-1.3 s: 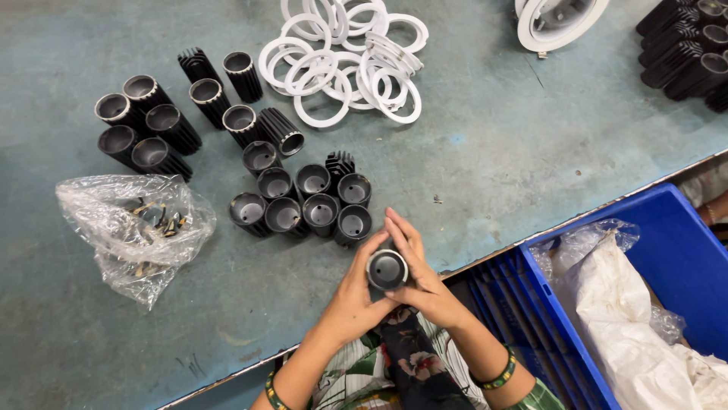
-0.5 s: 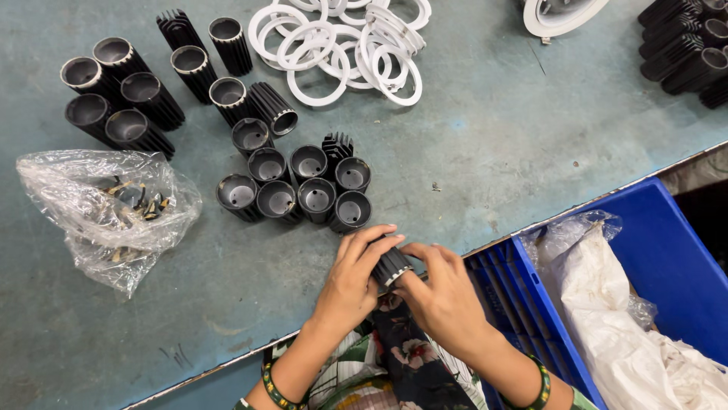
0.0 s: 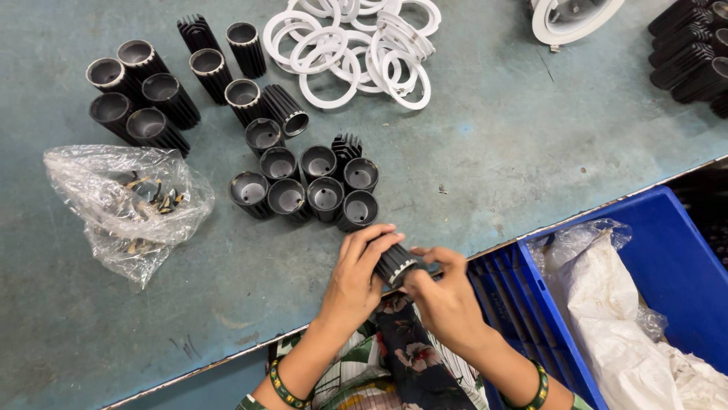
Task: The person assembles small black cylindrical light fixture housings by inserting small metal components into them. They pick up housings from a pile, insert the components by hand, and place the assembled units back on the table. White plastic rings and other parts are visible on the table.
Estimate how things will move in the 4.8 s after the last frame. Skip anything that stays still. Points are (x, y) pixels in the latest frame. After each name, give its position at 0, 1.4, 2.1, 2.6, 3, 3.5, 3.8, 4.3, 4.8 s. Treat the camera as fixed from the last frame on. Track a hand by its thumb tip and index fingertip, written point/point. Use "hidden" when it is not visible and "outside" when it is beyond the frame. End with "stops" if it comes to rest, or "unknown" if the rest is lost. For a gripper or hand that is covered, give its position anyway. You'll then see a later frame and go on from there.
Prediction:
left hand: (375, 272)/(398, 235) (379, 269)/(402, 245) (377, 270)/(402, 244) (378, 273)/(405, 248) (371, 273)/(399, 243) (378, 270)/(402, 247) stops
right hand: (405, 284)/(409, 282) (396, 300)/(405, 286) (401, 296)/(417, 286) (405, 295)/(411, 292) (425, 296)/(434, 296) (407, 293)/(416, 278) (405, 296)/(413, 278) (422, 299)/(405, 286) (405, 303)/(413, 291)

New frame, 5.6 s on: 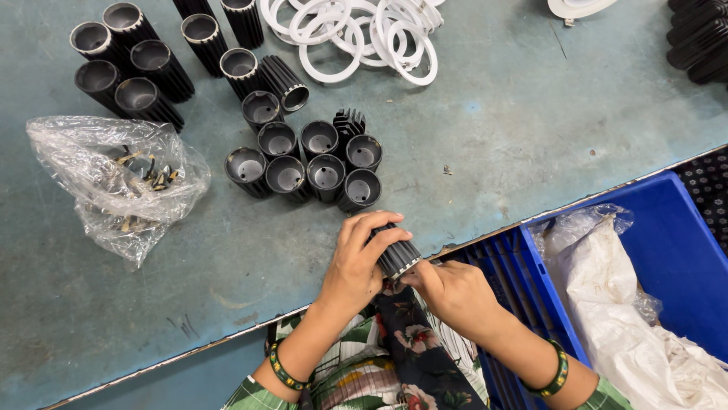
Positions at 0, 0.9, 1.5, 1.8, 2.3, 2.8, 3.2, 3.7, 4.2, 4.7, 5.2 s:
left hand: (374, 257)/(403, 234) (379, 259)/(403, 236) (377, 258)/(403, 234) (382, 257)/(405, 236) (385, 259)/(408, 240) (378, 257)/(405, 235) (379, 259)/(407, 236) (379, 260)/(407, 236) (372, 259)/(406, 220) (413, 264)/(391, 202) (414, 263)/(399, 213)
right hand: (409, 280)/(420, 273) (413, 280)/(417, 274) (419, 287)/(424, 273) (407, 276)/(416, 264) (414, 282)/(416, 270) (413, 289)/(425, 267) (405, 278)/(418, 273) (407, 279)/(419, 274) (428, 273)/(434, 260) (442, 245)/(444, 233) (444, 246)/(445, 231)

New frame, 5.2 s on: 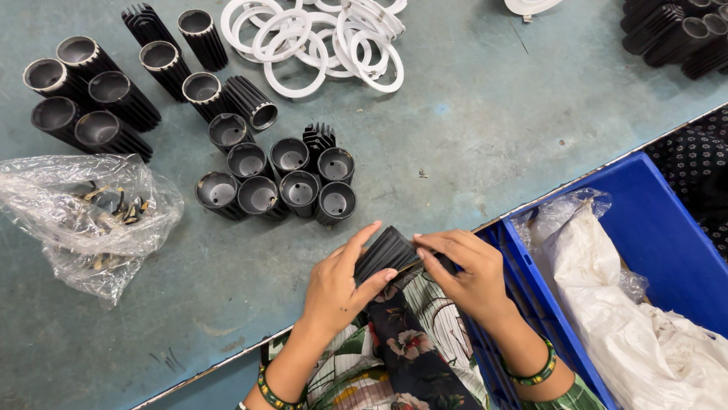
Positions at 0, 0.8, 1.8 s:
black ribbed cylindrical housing: (384, 256) (384, 264) (384, 272)
left hand: (394, 272)/(375, 223) (375, 258)/(384, 229) (377, 264)/(385, 239)
right hand: (422, 252)/(421, 237) (418, 265)/(415, 250) (418, 281)/(401, 248)

